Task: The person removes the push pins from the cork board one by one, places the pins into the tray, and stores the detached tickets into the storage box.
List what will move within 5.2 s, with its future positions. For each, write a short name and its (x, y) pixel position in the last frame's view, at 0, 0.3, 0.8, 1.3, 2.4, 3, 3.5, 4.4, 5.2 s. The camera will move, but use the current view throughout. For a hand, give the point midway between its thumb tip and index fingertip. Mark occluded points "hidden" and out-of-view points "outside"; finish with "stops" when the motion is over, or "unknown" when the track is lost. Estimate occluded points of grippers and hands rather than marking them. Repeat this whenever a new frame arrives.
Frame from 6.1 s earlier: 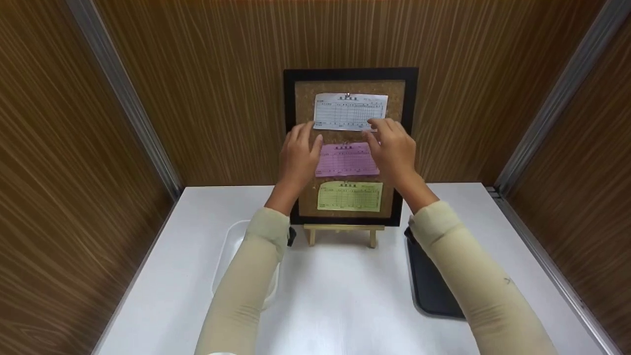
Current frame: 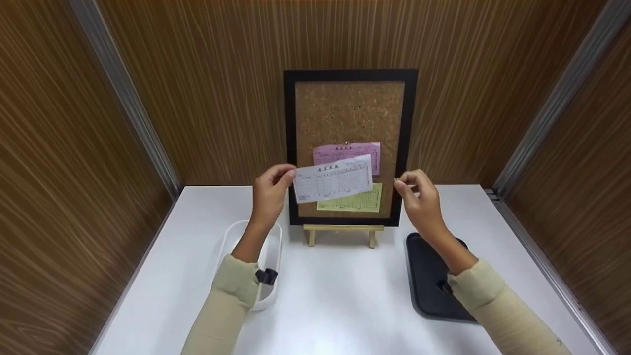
white paper ticket: hidden (318, 195) (296, 217) (284, 232) (244, 257) (249, 268) (262, 274) (262, 274) hidden
small metal push pin: hidden (408, 200) (434, 225) (442, 246) (437, 273) (437, 278) (434, 278) (434, 278) hidden

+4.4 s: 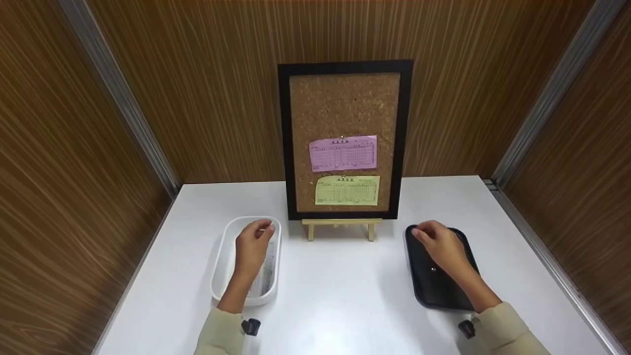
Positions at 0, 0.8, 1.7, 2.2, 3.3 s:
left hand: (277, 221) (301, 175) (312, 145) (315, 142) (315, 139)
right hand: (419, 227) (387, 187) (363, 158) (357, 150) (348, 136)

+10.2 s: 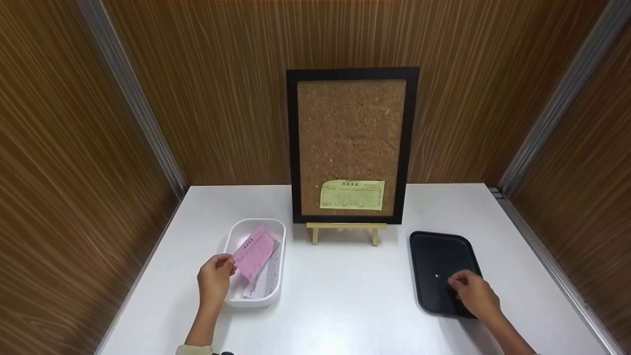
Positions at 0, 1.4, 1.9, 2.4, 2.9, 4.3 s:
pink paper ticket: (253, 253) (262, 265) stops
left hand: (237, 256) (265, 240) (287, 228) (304, 215) (314, 209) (330, 183)
right hand: (456, 278) (441, 246) (420, 231) (405, 219) (391, 211) (374, 192)

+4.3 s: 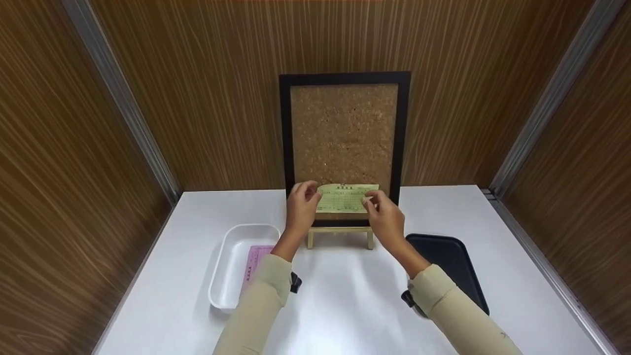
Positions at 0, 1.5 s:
right hand: (369, 196) (349, 183)

